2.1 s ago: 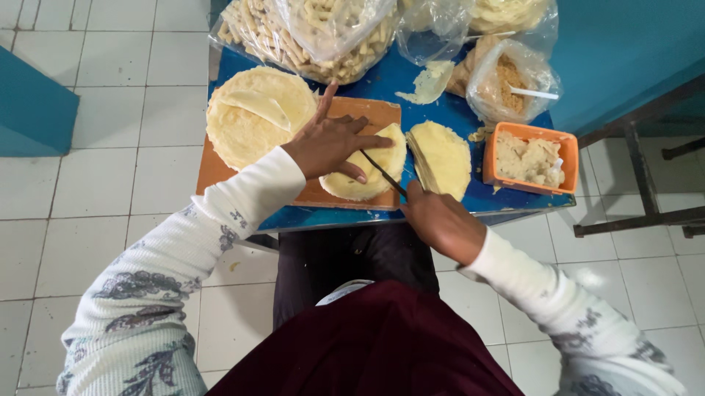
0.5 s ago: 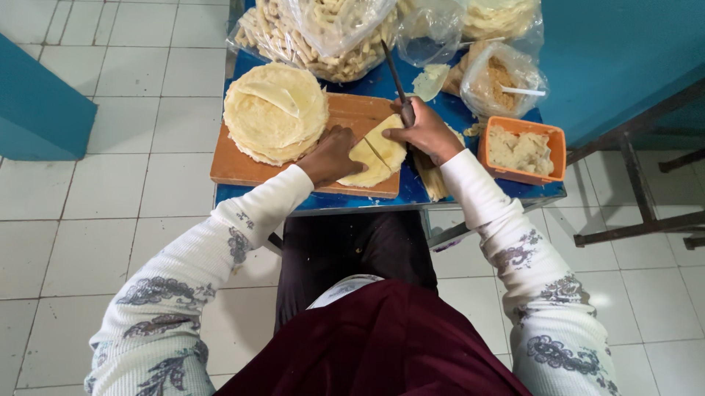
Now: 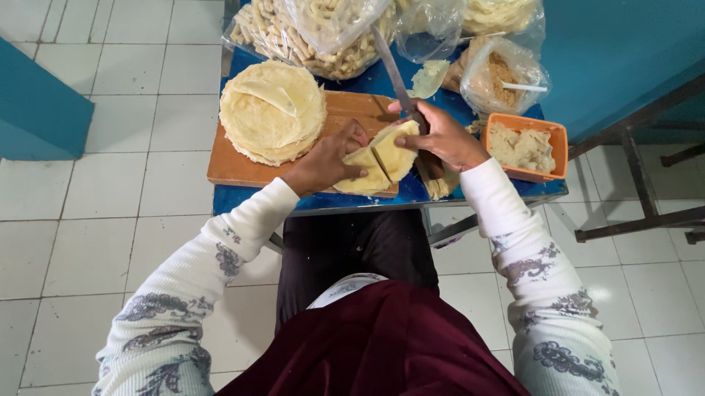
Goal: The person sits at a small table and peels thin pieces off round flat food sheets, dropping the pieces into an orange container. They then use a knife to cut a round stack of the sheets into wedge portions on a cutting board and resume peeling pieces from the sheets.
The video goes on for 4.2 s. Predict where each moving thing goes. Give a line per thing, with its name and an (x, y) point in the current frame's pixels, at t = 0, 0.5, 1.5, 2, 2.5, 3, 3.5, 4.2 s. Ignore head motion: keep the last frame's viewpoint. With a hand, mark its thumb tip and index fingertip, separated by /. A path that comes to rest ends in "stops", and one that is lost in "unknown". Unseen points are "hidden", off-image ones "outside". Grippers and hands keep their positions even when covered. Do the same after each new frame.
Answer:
knife with wooden handle: (408, 106) (399, 105) (397, 185) (435, 137) (388, 115) (417, 94) (405, 111) (450, 73)
cut stack of pastry sheets: (380, 161) (369, 151) (374, 154) (375, 152) (371, 162) (380, 149) (378, 150) (417, 77)
left hand: (364, 175)/(361, 142) (356, 163)/(351, 141) (357, 165)/(362, 140) (361, 163)/(348, 133) (354, 174)/(348, 155) (354, 145)/(353, 139) (352, 131)/(368, 120) (233, 146)/(219, 123)
right hand: (395, 141)/(390, 109) (380, 132)/(386, 108) (405, 206)/(419, 203) (442, 173)/(439, 153) (391, 151)/(386, 130) (408, 140)/(405, 117) (392, 143)/(387, 113) (428, 70)/(437, 66)

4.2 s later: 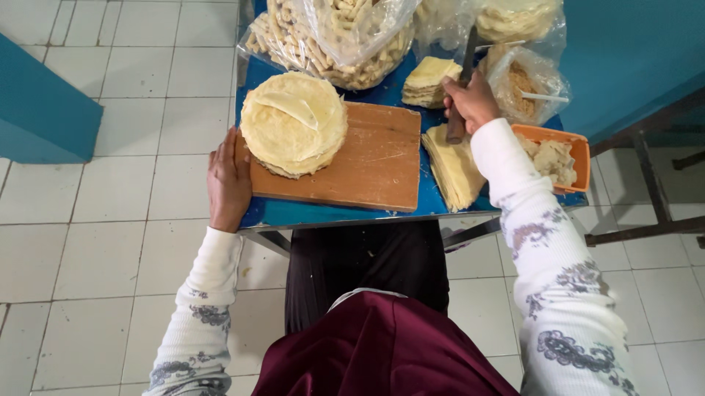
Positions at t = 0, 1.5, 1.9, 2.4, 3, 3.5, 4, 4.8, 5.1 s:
knife with wooden handle: (464, 79) (500, 126) (473, 123) (420, 108) (453, 158) (417, 195) (421, 193) (406, 189) (409, 190)
cut stack of pastry sheets: (455, 167) (461, 183) (425, 178) (389, 156) (395, 156) (383, 165) (391, 164) stops
left hand: (245, 153)/(232, 130) (457, 216)/(431, 169) (398, 198)/(395, 162) (369, 161)/(357, 138) (397, 188)/(395, 145) (322, 146)/(329, 120) (385, 173)/(404, 138) (383, 185)/(402, 144) (379, 182)/(399, 141)
right hand: (441, 76)/(451, 72) (479, 175)/(479, 140) (453, 168)/(447, 129) (398, 127)/(402, 114) (461, 182)/(446, 143) (425, 221)/(433, 201) (430, 218)/(442, 207) (411, 208)/(425, 200) (411, 209)/(428, 204)

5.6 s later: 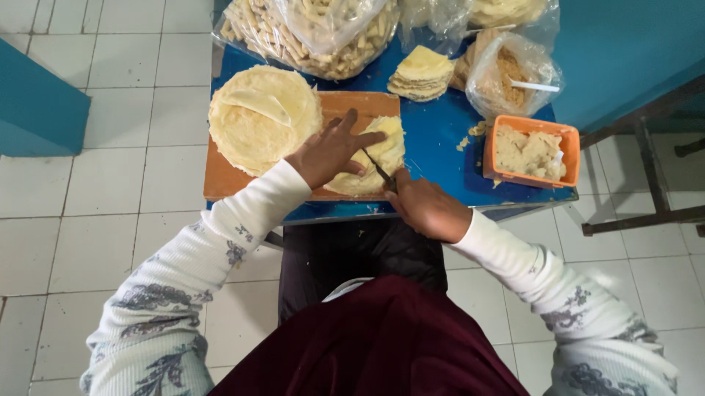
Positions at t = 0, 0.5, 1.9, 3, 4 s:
knife with wooden handle: (387, 179) (408, 199) (413, 109) (399, 179) (425, 104)
cut stack of pastry sheets: (372, 160) (374, 156) (378, 160) (380, 151) (387, 157)
left hand: (363, 178)/(386, 135) (366, 169)/(385, 124) (364, 171)/(363, 139) (364, 160)/(353, 132) (364, 163)/(342, 136)
right hand: (386, 197)/(399, 186) (410, 221)/(426, 215) (402, 142)/(399, 123) (418, 207)/(432, 204) (414, 137)/(417, 119)

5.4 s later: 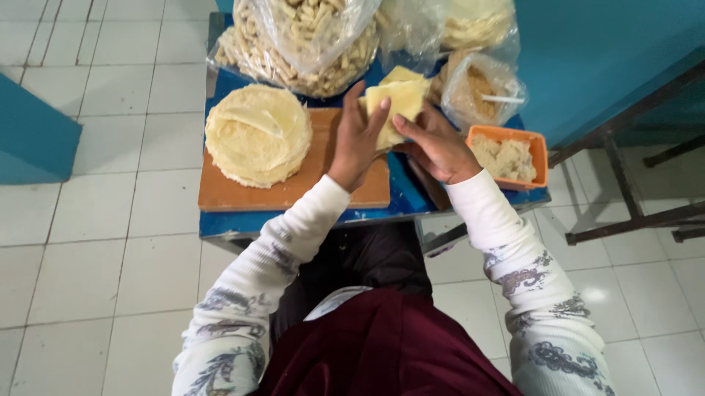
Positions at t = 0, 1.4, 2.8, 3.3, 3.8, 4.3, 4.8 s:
cut stack of pastry sheets: (407, 77) (407, 77) (400, 93) (418, 43) (407, 28) (399, 24) hidden
cut stack of pastry sheets: (394, 109) (408, 48) (417, 54) hidden hidden hidden hidden
clear plastic bag: (412, 33) outside (406, 22) (407, 23) outside outside (408, 3)
left hand: (380, 103)/(366, 86) (393, 85)/(404, 52) (378, 86)/(380, 58) (387, 84)/(387, 51) (398, 63)/(394, 21) (385, 52)/(380, 27) (385, 59)/(387, 55)
right hand: (408, 119)/(398, 101) (401, 13)/(399, 16) (393, 101)/(413, 100) (416, 46)/(424, 29) (383, 31)/(388, 0) (387, 33)/(398, 1) (390, 21)/outside

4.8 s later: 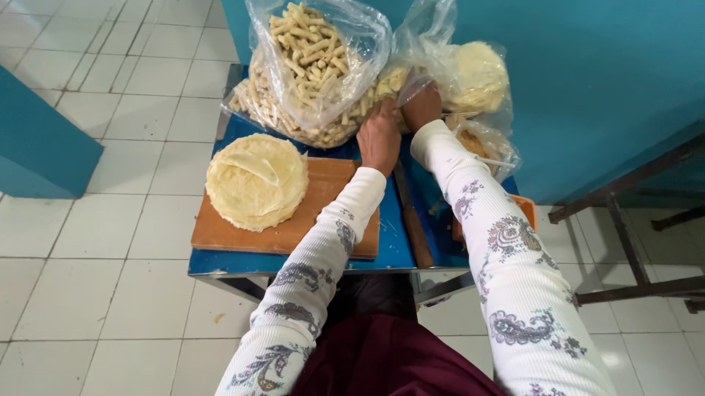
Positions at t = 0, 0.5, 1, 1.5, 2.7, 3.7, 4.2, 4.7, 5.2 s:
knife with wooden handle: (409, 211) (409, 211) (409, 211) (409, 211) (405, 191) (336, 174) (273, 158) stops
thin bunch of round pastry sheets: (257, 178) (257, 178) (257, 178) (257, 178) (277, 171) (276, 179) (304, 195) (328, 219) (332, 231)
clear plastic bag: (412, 68) (410, 75) (406, 77) (403, 91) (383, 118) stops
left hand: (389, 114)/(392, 109) (382, 99)/(384, 89) (385, 122)/(391, 107) (390, 138)/(387, 135) (244, 151)/(234, 166) (254, 162)/(238, 154) (276, 174)/(299, 166) (311, 210)/(318, 187) (300, 212)/(320, 195)
right hand: (396, 80)/(411, 47) (384, 96)/(381, 82) (384, 102)/(383, 70) (422, 106)/(412, 99) (414, 218)/(422, 195) (306, 131)/(295, 123) (310, 182)/(317, 165) (334, 199)/(338, 191) (339, 205)/(331, 207)

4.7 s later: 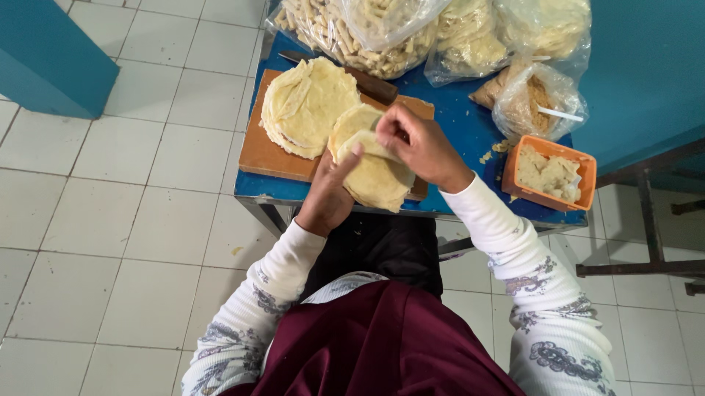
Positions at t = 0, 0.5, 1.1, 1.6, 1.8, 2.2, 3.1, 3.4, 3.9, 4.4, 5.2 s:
thin bunch of round pastry sheets: (371, 157) (375, 169) (375, 181) (373, 139) (416, 116) (393, 145) (398, 156) (399, 159) (398, 161) (401, 159) (405, 160)
left hand: (353, 147)/(359, 124) (343, 148)/(361, 133) (355, 162)/(368, 146) (331, 141)/(343, 119) (340, 147)/(341, 117) (363, 160)/(379, 138) (385, 180)/(383, 147) (379, 182)/(379, 144) (378, 176)/(378, 148) (396, 180)/(382, 146) (392, 184)/(383, 146)
right hand: (377, 138)/(381, 130) (383, 144)/(374, 146) (400, 161)/(384, 159) (426, 135)/(420, 114) (436, 146)/(438, 125) (385, 188)/(398, 153) (402, 175)/(398, 176) (403, 176)/(400, 180) (427, 164)/(423, 170) (409, 177)/(405, 178) (413, 176)/(408, 179)

